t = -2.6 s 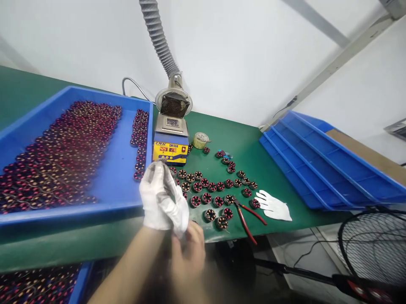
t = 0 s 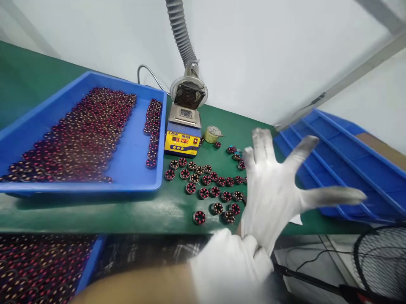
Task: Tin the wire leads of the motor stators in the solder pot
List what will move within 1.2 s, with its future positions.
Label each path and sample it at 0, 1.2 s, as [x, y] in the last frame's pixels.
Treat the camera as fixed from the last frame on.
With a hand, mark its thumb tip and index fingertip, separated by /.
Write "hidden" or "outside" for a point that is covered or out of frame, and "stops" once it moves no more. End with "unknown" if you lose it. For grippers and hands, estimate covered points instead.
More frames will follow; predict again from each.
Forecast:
left hand: [275, 291]/[258, 266] [196, 220]/[194, 200]
right hand: [372, 175]/[331, 134] [209, 208]/[209, 200]

